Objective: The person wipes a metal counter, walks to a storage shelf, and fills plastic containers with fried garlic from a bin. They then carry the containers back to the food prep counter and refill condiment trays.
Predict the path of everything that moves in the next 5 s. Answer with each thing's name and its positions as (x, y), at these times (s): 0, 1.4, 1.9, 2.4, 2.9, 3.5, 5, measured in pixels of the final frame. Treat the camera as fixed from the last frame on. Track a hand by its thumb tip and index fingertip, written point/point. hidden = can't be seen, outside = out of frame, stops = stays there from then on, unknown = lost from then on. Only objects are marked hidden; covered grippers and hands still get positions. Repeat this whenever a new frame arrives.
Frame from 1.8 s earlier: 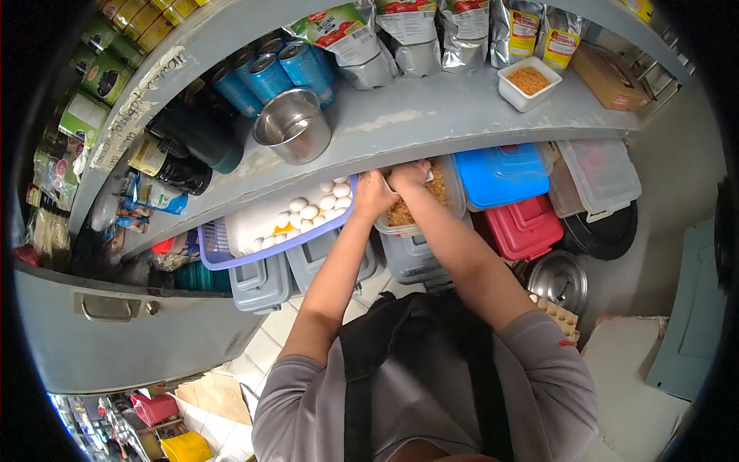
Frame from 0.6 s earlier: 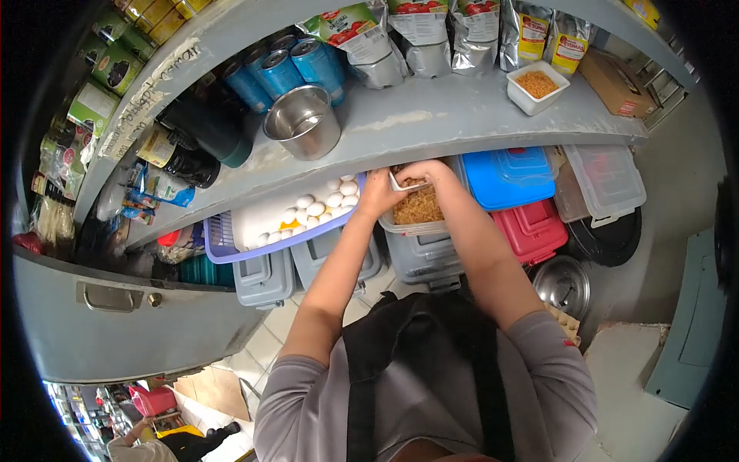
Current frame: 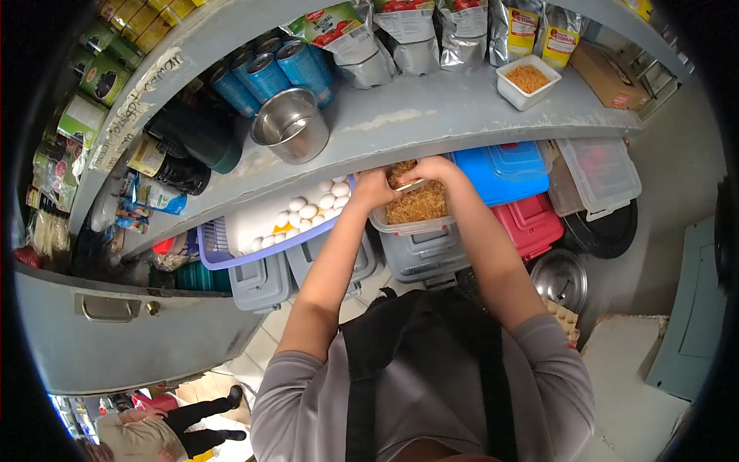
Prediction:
white container of golden fried flakes: (405, 176) (407, 169) (402, 174) (405, 178) (406, 171) (409, 169) (414, 96)
left hand: (400, 193)/(387, 160) (395, 182)/(379, 155) (397, 182)/(384, 151) (401, 189)/(392, 156) (399, 178)/(385, 146) (398, 183)/(381, 155) (411, 117)/(378, 83)
right hand: (402, 179)/(401, 155) (433, 221)/(411, 206) (424, 198)/(412, 185) (416, 172)/(410, 161) (427, 169)/(427, 163) (421, 211)/(420, 206) (535, 190)/(534, 189)

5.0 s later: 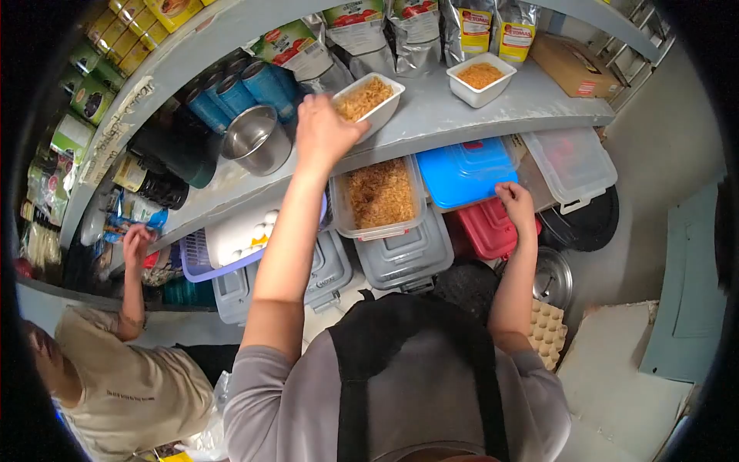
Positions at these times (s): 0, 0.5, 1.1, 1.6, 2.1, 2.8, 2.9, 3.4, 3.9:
white container of golden fried flakes: (367, 104) (360, 99) (360, 99) (360, 99) (360, 99) (377, 92) (378, 96) (209, 455) outside
white container of orange fried garlic: (480, 79) (480, 79) (480, 79) (480, 79) (480, 79) (474, 81) (472, 81) (255, 240) hidden
clear plastic bin lid: (476, 165) (476, 167) (480, 180) (377, 204) (382, 202) (394, 184) stops
left hand: (360, 123)/(329, 95) (487, 182)/(487, 157) (482, 208)/(504, 164) (367, 228)/(376, 170) (377, 231)/(397, 192) (376, 117)/(339, 90) (375, 120)/(341, 94) outside/(166, 461) outside
right hand: (499, 185)/(498, 185) (516, 244)/(516, 243) (523, 229)/(519, 229) (487, 203)/(482, 204) (501, 185)/(496, 186) (505, 88)/(467, 51) (499, 89)/(468, 52) (288, 246)/(269, 144) (88, 417)/(79, 391)

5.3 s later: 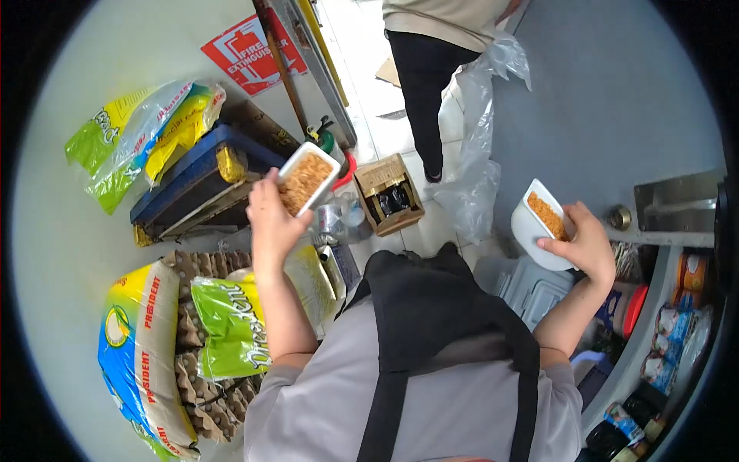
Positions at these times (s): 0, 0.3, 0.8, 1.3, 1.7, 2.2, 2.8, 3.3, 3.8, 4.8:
white container of golden fried flakes: (306, 180) (380, 185) (411, 209) (356, 179) (335, 36) (345, 96) (410, 158) (418, 174) (391, 117) outside
white container of orange fried garlic: (542, 223) (545, 160) (528, 59) (481, 20) (455, 5) outside outside outside outside outside
left hand: (304, 209)/(275, 168) (384, 203)/(360, 181) (424, 223)/(395, 215) (376, 191)/(333, 187) (363, 40)/(303, 14) (362, 90)/(333, 97) (422, 141)/(419, 161) (426, 155)/(427, 176) (407, 107)/(389, 124) outside
right hand: (544, 242)/(566, 217) (553, 167)/(568, 153) (533, 61)/(534, 47) (491, 19)/(493, 11) (462, 1)/outside outside outside outside outside outside

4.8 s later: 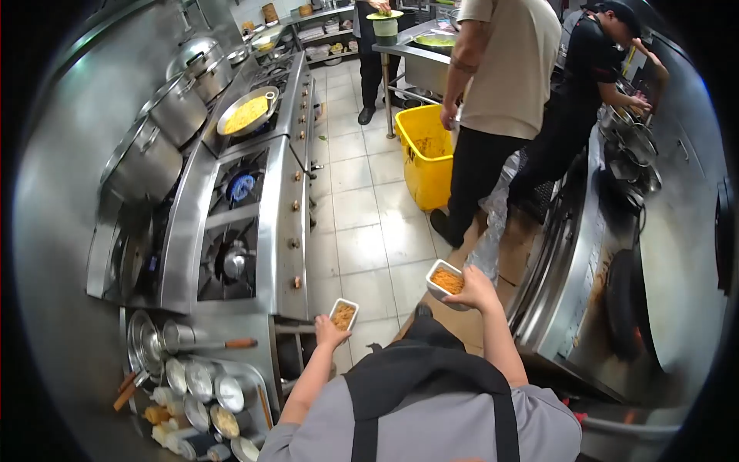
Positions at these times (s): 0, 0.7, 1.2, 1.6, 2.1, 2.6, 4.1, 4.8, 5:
white container of golden fried flakes: (343, 315) (329, 150) (338, 78) (320, 49) (299, 43) (311, 24) outside stops
white container of orange fried garlic: (447, 282) (372, 125) (366, 81) (346, 70) (333, 52) (349, 44) (407, 22) (408, 11) (403, 10)
left hand: (348, 329)/(326, 314) (337, 158)/(317, 155) (342, 84)/(329, 81) (324, 53)/(312, 52) (302, 45)/(293, 46) (313, 26)/(306, 26) outside stops
right hand: (446, 299)/(465, 276) (377, 132)/(384, 118) (365, 84)/(376, 78) (348, 73)/(353, 68) (333, 54)/(339, 50) (349, 46)/(356, 43) (404, 22)/(410, 23) (408, 11)/(411, 10) (403, 10)/(406, 9)

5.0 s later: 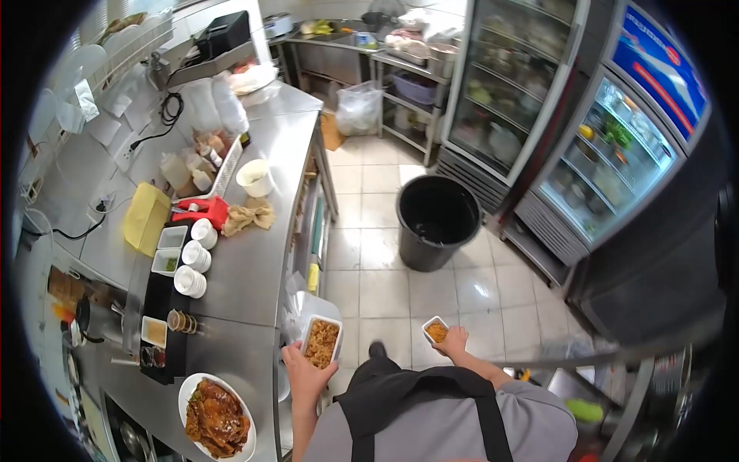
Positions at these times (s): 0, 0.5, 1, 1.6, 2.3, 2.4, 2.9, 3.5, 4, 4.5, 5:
white container of golden fried flakes: (322, 342) (314, 163) (191, 215) (143, 297) (151, 302) (151, 302) (151, 303) (149, 297) (130, 296) (148, 333) (146, 258)
white container of orange fried garlic: (436, 330) (431, 228) (346, 122) (262, 159) (147, 275) (149, 278) (146, 272) (144, 247) (157, 259) (146, 302) (154, 226)
white container of chopped green onions: (166, 262) (166, 262) (166, 262) (166, 262) (166, 262) (166, 262) (166, 262) (166, 262) (173, 270) (163, 310) (157, 307)
left hand: (334, 358)/(301, 341) (321, 181)/(295, 171) (207, 216)/(182, 237) (150, 287)/(139, 316) (158, 305)/(152, 319) (159, 313)/(154, 323) (162, 301)/(164, 308) (163, 289)/(162, 296) (144, 293)/(145, 301) (168, 329)/(169, 335) (159, 254)/(156, 257)
right hand: (434, 342)/(450, 327) (427, 239)/(441, 227) (349, 127)/(354, 112) (268, 158)/(266, 141) (140, 281)/(145, 268) (140, 283)/(145, 271) (138, 279)/(140, 266) (136, 253)/(138, 241) (152, 266)/(152, 252) (139, 308)/(141, 296) (146, 231)/(154, 217)

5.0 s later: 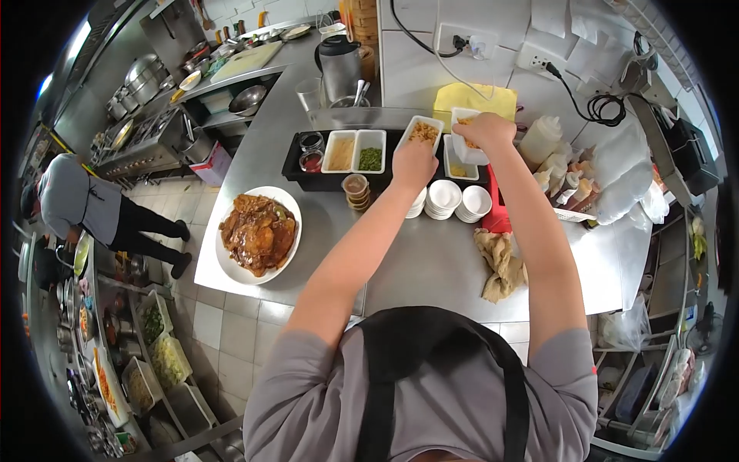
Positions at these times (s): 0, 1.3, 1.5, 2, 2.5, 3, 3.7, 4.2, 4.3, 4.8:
white container of golden fried flakes: (421, 135) (400, 152) stops
white container of orange fried garlic: (468, 136) (448, 157) stops
small metal spoon: hidden hidden (562, 263) (562, 276) (569, 275) (573, 272) (473, 163) (474, 152) (476, 151) (486, 141)
left hand: (432, 154)/(426, 152) (416, 233)/(411, 229) (455, 261)/(452, 258) (544, 265)/(553, 270) (551, 271)/(553, 270) (566, 270)/(566, 266) (463, 152)/(464, 149) (463, 135)/(466, 134) (470, 128)/(469, 129) (459, 161)/(459, 160)
right hand: (456, 128)/(479, 132) (462, 175)/(473, 181) (573, 283)/(572, 274) (555, 337)/(561, 330) (538, 353)/(542, 351) (525, 356)/(523, 355) (511, 369)/(508, 370) (507, 373)/(504, 375) stops

